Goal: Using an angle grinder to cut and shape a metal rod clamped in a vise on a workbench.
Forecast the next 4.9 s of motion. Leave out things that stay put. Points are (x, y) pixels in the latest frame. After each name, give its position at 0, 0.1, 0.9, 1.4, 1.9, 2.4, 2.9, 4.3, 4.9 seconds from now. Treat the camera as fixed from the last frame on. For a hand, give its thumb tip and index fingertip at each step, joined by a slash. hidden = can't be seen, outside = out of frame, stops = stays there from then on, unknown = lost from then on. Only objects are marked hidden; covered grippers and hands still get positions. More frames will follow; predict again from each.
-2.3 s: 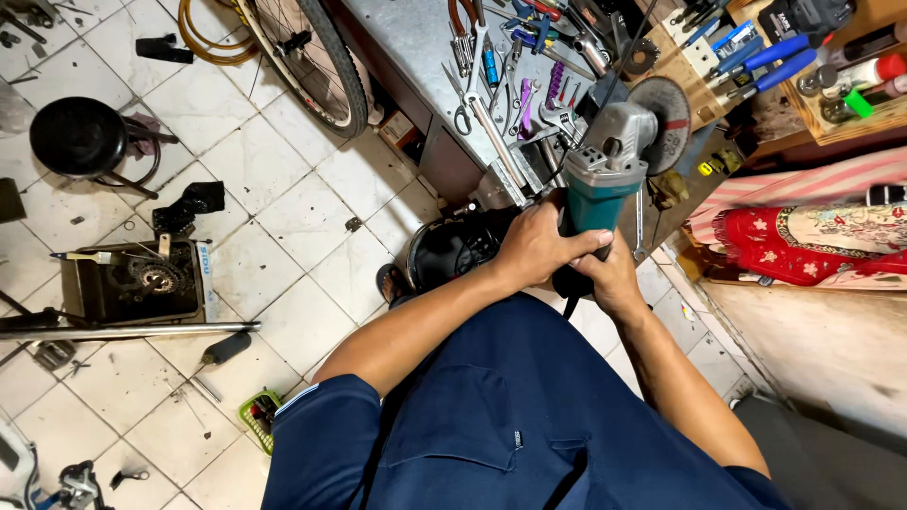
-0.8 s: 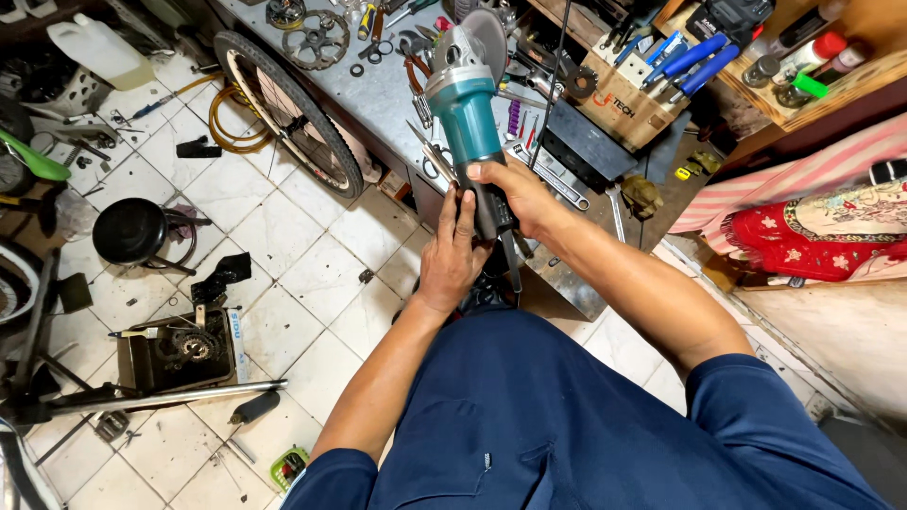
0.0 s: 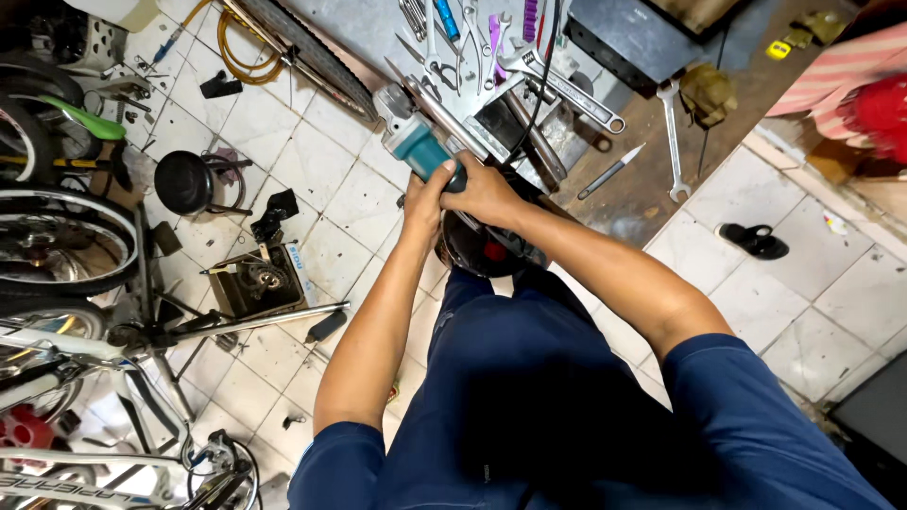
left hand: (452, 159)/(438, 152) (453, 156)/(438, 151) (457, 147)/(443, 151) stops
right hand: (431, 198)/(450, 167) (431, 193)/(447, 163) (433, 182)/(449, 157) stops

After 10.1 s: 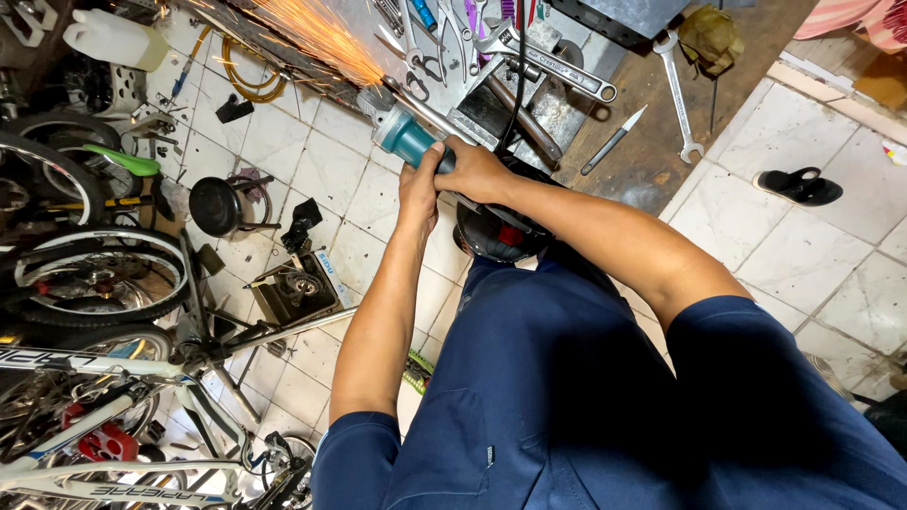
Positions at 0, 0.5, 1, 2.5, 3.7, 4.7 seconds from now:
teal angle grinder: (407, 137) (406, 137) (407, 139) (406, 139) (395, 207) (445, 179)
left hand: (441, 134)/(434, 144) (440, 132)/(433, 141) (441, 135)/(434, 143) (439, 134)/(433, 144) (437, 214)/(421, 198) (452, 274)/(441, 253)
right hand: (421, 178)/(439, 154) (420, 176)/(439, 154) (421, 178)/(441, 154) (416, 178)/(440, 156) (433, 246)/(428, 194) (493, 202)/(512, 173)

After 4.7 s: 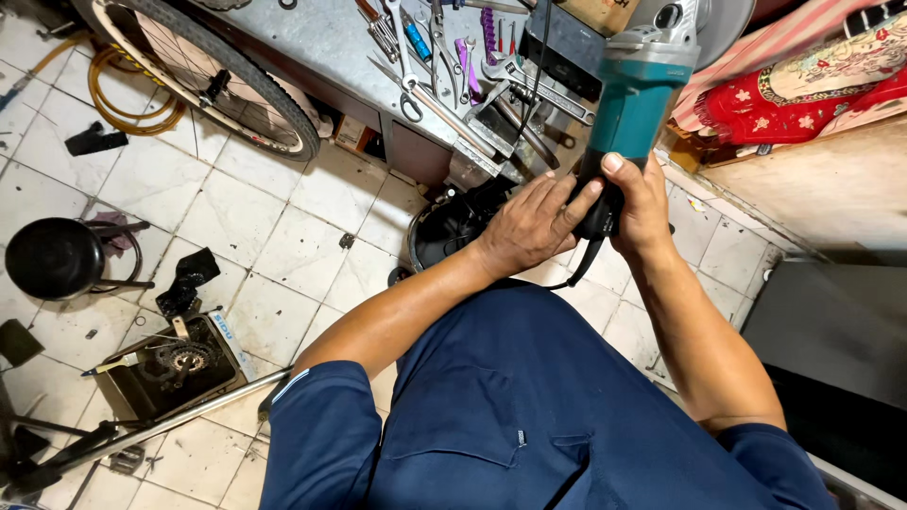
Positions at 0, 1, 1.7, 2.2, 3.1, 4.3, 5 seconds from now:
teal angle grinder: (633, 106) (624, 186) (617, 172) (617, 172) (611, 178) stops
left hand: (579, 220)/(602, 184) (455, 286)/(440, 273) (453, 194)/(447, 190) (457, 135)/(451, 146) (469, 127)/(462, 142) (467, 133)/(458, 140) (461, 132)/(458, 124)
right hand: (610, 156)/(611, 138) (609, 221)/(637, 207) (592, 201)/(632, 188) (598, 203)/(634, 194) (487, 233)/(490, 229) (474, 221)/(484, 233) (473, 219)/(479, 230)

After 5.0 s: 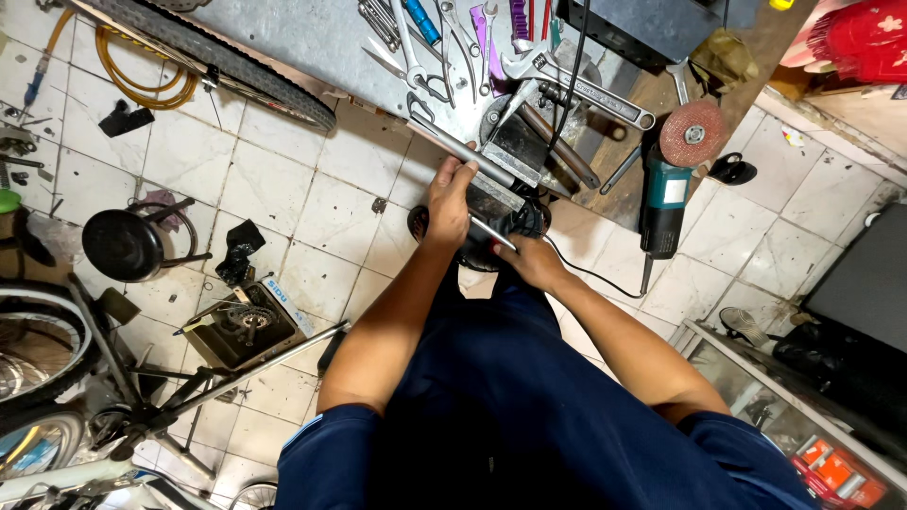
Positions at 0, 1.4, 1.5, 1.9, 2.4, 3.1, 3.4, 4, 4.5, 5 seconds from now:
silver metal rod: (462, 152) (441, 203) (448, 206) (464, 208) (486, 233) (478, 216) (446, 167) (458, 149) stops
left hand: (476, 161)/(473, 146) (430, 207)/(470, 203) (444, 217)/(470, 203) (470, 236)/(467, 212) (487, 253)/(453, 237) (479, 242)/(450, 221) (448, 195)/(448, 182) (465, 159)/(471, 151) (461, 145)/(459, 139) (466, 147)/(455, 147)
right hand: (495, 250)/(504, 255) (517, 245)/(520, 241) (513, 246)/(519, 237) (514, 248)/(517, 242) (518, 248)/(520, 242) (523, 251)/(526, 229) (525, 250)/(525, 227) (522, 249)/(523, 246) stops

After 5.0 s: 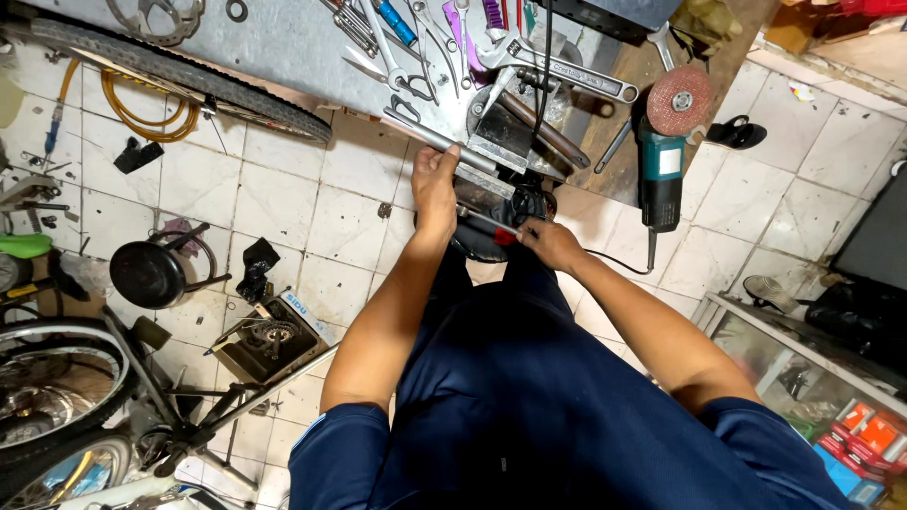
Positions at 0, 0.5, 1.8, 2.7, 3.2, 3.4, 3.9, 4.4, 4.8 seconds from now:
teal angle grinder: (663, 154) (663, 154) (663, 154) (663, 154) (663, 154) (663, 154) (662, 149) (669, 143) (690, 133)
thin steel vise handle: (493, 221) (489, 220) (481, 219) hidden hidden hidden hidden hidden (526, 297)
left hand: (453, 146)/(443, 147) (456, 148)/(448, 152) (452, 149)/(441, 154) (469, 155)/(464, 161) (463, 148)/(459, 152) (464, 153)/(460, 153) (461, 170)/(450, 159) (501, 260)/(496, 247) (676, 291)/(650, 234)
right hand: (518, 236)/(518, 233) (506, 229)/(507, 225) (481, 228)/(485, 224) (429, 217)/(437, 211) (408, 237)/(415, 224) (458, 251)/(465, 238) (629, 184)/(683, 154) (654, 187)/(689, 161) (675, 222)/(679, 161)

